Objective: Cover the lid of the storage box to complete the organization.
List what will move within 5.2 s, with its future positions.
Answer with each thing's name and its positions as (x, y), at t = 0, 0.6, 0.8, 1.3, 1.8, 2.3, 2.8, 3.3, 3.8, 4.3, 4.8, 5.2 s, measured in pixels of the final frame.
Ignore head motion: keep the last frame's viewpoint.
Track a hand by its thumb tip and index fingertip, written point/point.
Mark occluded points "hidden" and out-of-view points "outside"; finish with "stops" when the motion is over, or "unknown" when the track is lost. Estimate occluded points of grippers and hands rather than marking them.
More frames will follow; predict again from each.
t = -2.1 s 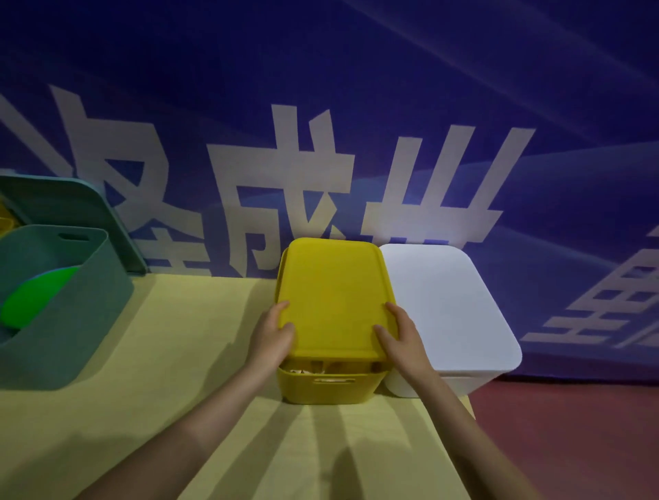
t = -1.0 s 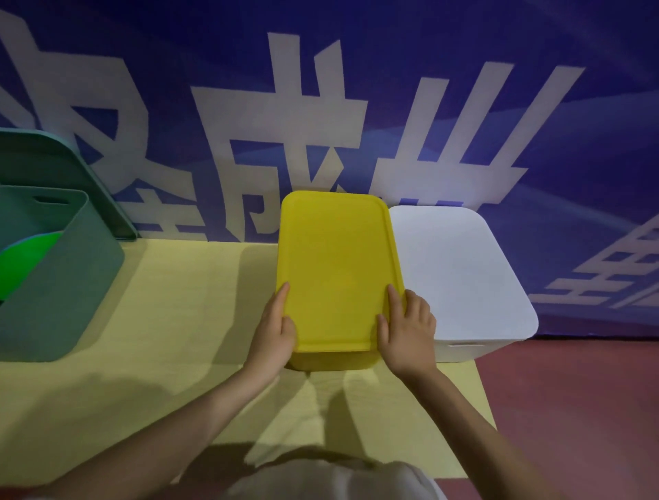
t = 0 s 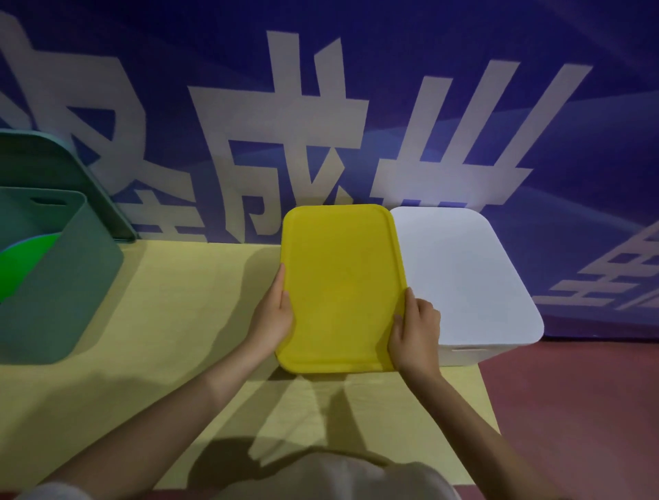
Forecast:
yellow plastic lid: (342, 286) (336, 276) (333, 275) (334, 286) (333, 302) (332, 298) (335, 296) (335, 302) (333, 280) (336, 274) (334, 269) (332, 268)
left hand: (287, 287)/(281, 260) (289, 277)/(284, 251) (291, 266)/(286, 240) (295, 212)/(293, 197) (299, 204)/(306, 201) (298, 200)/(303, 200) (301, 201)/(305, 199) (300, 203)/(304, 201) (314, 280)/(299, 252) (307, 307)/(294, 282) (300, 349)/(312, 315) (304, 352)/(311, 320)
right hand: (400, 313)/(410, 291) (395, 312)/(402, 290) (388, 297)/(396, 285) (371, 222)/(379, 207) (371, 208)/(369, 209) (375, 204)/(379, 203) (381, 209)/(378, 210) (378, 208)/(377, 208) (358, 290)/(374, 265) (360, 329)/(372, 304) (358, 351)/(347, 320) (357, 347)/(346, 326)

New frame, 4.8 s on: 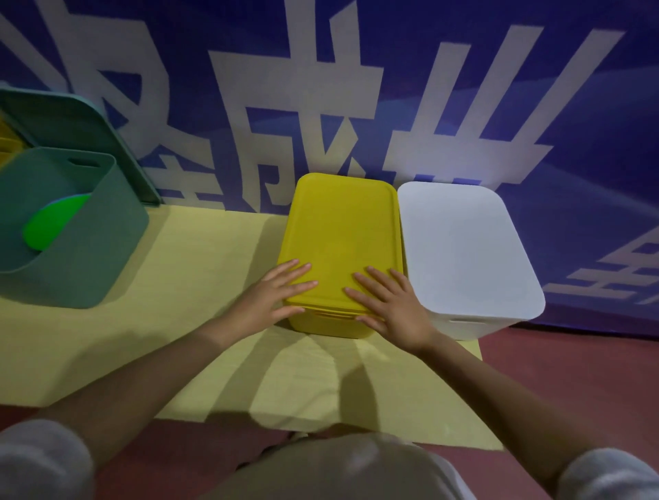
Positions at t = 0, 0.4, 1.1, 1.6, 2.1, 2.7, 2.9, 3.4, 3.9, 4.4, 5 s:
yellow plastic lid: (343, 240) (341, 240) (340, 234) (365, 224) stops
teal plastic lid: (77, 137) (77, 137) (77, 137) (77, 137) (77, 137) (77, 137) (77, 137) (76, 131) (82, 127) outside (66, 201)
left hand: (304, 307)/(317, 277) (307, 310)/(315, 282) (326, 296)/(323, 276) (202, 250)/(210, 238) (27, 228)/(42, 218) outside outside outside outside outside outside
right hand: (357, 313)/(349, 284) (357, 310)/(348, 290) (357, 299)/(351, 282) (253, 256)/(240, 252) (116, 243)/(104, 234) (26, 133)/(45, 112) (23, 108)/(54, 84) (47, 95)/(66, 87) (50, 78)/(59, 84) outside (18, 233)/(57, 213)

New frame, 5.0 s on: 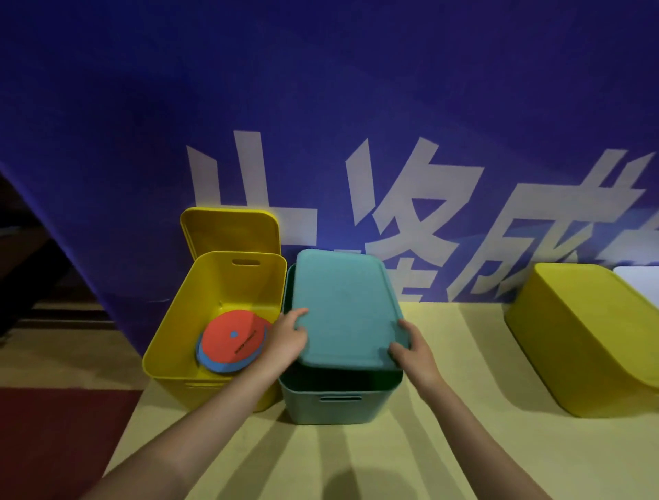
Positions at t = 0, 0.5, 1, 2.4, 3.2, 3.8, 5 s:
teal plastic lid: (345, 307) (337, 319) (337, 321) (341, 329) (338, 342) (339, 348) (343, 329)
left hand: (298, 330)/(306, 311) (292, 365)/(296, 334) (284, 381)/(281, 356) (294, 323)/(297, 301) (297, 266)/(300, 264) (297, 276)/(298, 267) (288, 401)/(299, 382)
right hand: (387, 345)/(397, 321) (371, 361)/(386, 338) (380, 369)/(390, 347) (383, 339)/(390, 314) (373, 264)/(368, 265) (369, 270)/(369, 263) (323, 409)/(317, 386)

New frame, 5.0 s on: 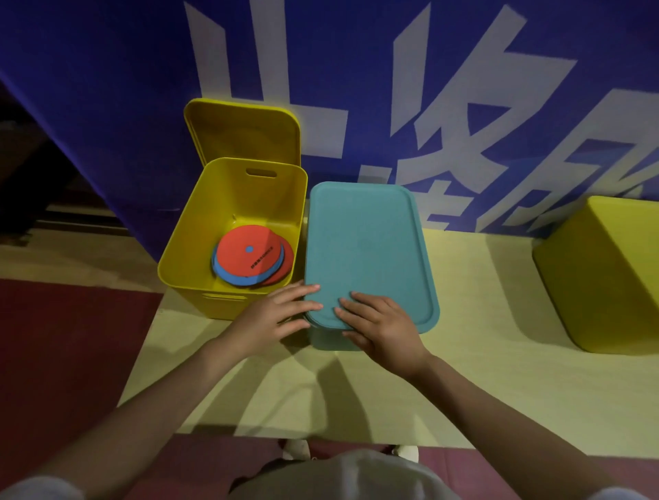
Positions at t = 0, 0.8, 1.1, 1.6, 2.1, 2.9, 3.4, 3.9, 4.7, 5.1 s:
teal plastic lid: (369, 253) (367, 253) (369, 253) (368, 252) (364, 255) (367, 247) (368, 235) stops
yellow plastic lid: (245, 135) (245, 135) (245, 135) (245, 135) (245, 135) (245, 135) (245, 135) (245, 135) (244, 134) (239, 104)
left hand: (310, 319)/(320, 301) (308, 318)/(313, 302) (309, 321)/(319, 298) (308, 319)/(319, 300) (318, 302)/(324, 288) (320, 276)/(329, 258) (319, 230)/(327, 215) (217, 148)/(214, 130) (181, 102)/(188, 102) (160, 36)/(167, 41)
right hand: (344, 329)/(339, 307) (338, 325)/(334, 312) (342, 326)/(337, 312) (342, 328)/(336, 314) (408, 294)/(415, 279) (429, 289)/(427, 278) (393, 256)/(406, 228) (315, 167)/(317, 148) (287, 116)/(291, 116) (295, 58)/(288, 48)

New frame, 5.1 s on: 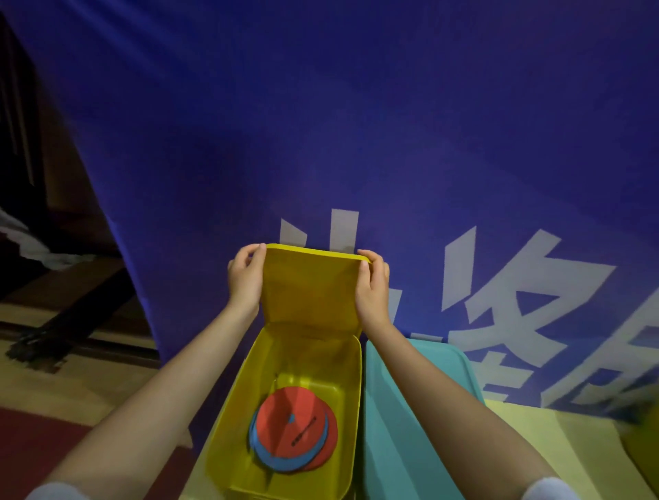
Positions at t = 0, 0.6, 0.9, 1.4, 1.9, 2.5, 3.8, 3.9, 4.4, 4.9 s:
yellow plastic lid: (312, 290) (303, 352) (309, 384) (309, 400) (294, 401) (295, 400) (306, 410) (306, 411) (298, 403) (294, 399)
left hand: (261, 244)/(264, 244) (250, 334)/(231, 324) (244, 407)/(252, 401) (237, 427)/(229, 421) (221, 439)/(222, 428) (244, 386)/(248, 375) (276, 322)/(282, 321) (277, 322)/(285, 322) (264, 379)/(263, 355) (257, 445)/(251, 408)
right hand: (365, 259)/(359, 251) (360, 364)/(354, 363) (354, 426)/(365, 396) (350, 476)/(360, 444) (332, 485)/(338, 451) (325, 432)/(336, 404) (355, 335)/(351, 328) (353, 338)/(349, 329) (330, 408)/(343, 380) (289, 470)/(303, 440)

